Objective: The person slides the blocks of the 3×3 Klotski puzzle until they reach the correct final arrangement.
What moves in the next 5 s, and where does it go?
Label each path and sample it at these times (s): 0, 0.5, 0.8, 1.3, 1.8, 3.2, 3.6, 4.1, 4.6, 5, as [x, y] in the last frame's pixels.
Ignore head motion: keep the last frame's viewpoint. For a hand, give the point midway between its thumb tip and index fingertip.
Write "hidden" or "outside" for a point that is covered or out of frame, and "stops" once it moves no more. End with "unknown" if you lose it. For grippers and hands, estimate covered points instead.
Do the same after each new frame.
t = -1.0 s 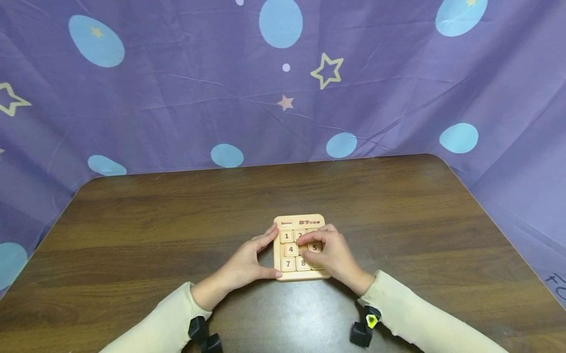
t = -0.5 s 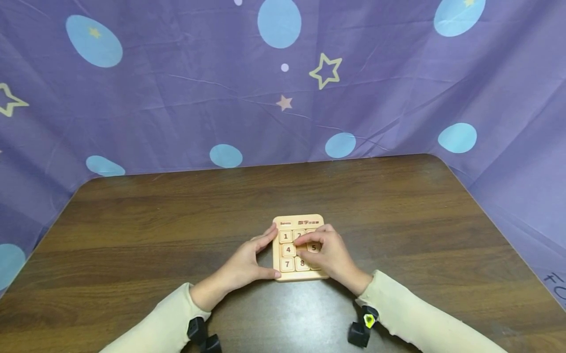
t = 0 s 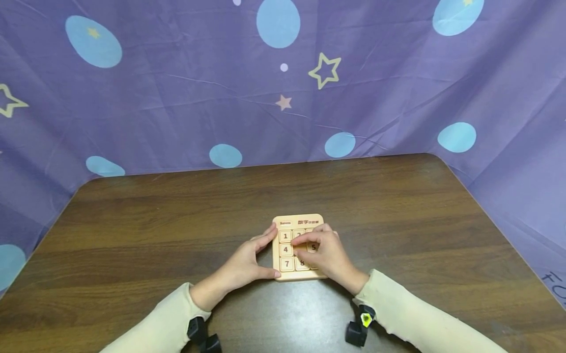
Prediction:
right hand: [287, 249] [296, 247] [306, 247] [313, 246] [314, 246] [313, 247] stops

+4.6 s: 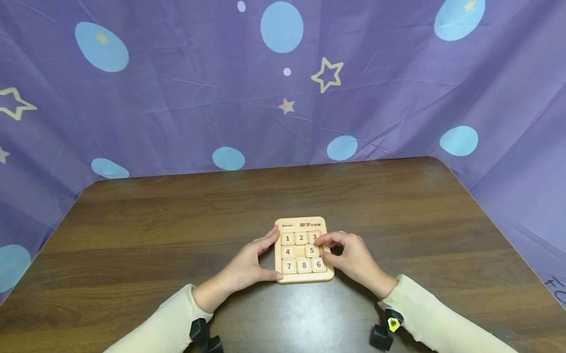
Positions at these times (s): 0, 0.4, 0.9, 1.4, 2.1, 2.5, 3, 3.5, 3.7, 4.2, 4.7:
wooden number 6 tile: [318, 265] [318, 265] [318, 265] [318, 265] [318, 265] [318, 265] [319, 265] [318, 263] [317, 259] [317, 252] hidden
right hand: [313, 249] [312, 249] [307, 248] [303, 249] [305, 252] [312, 261] [312, 264] [312, 262] [312, 259] [310, 253] unknown

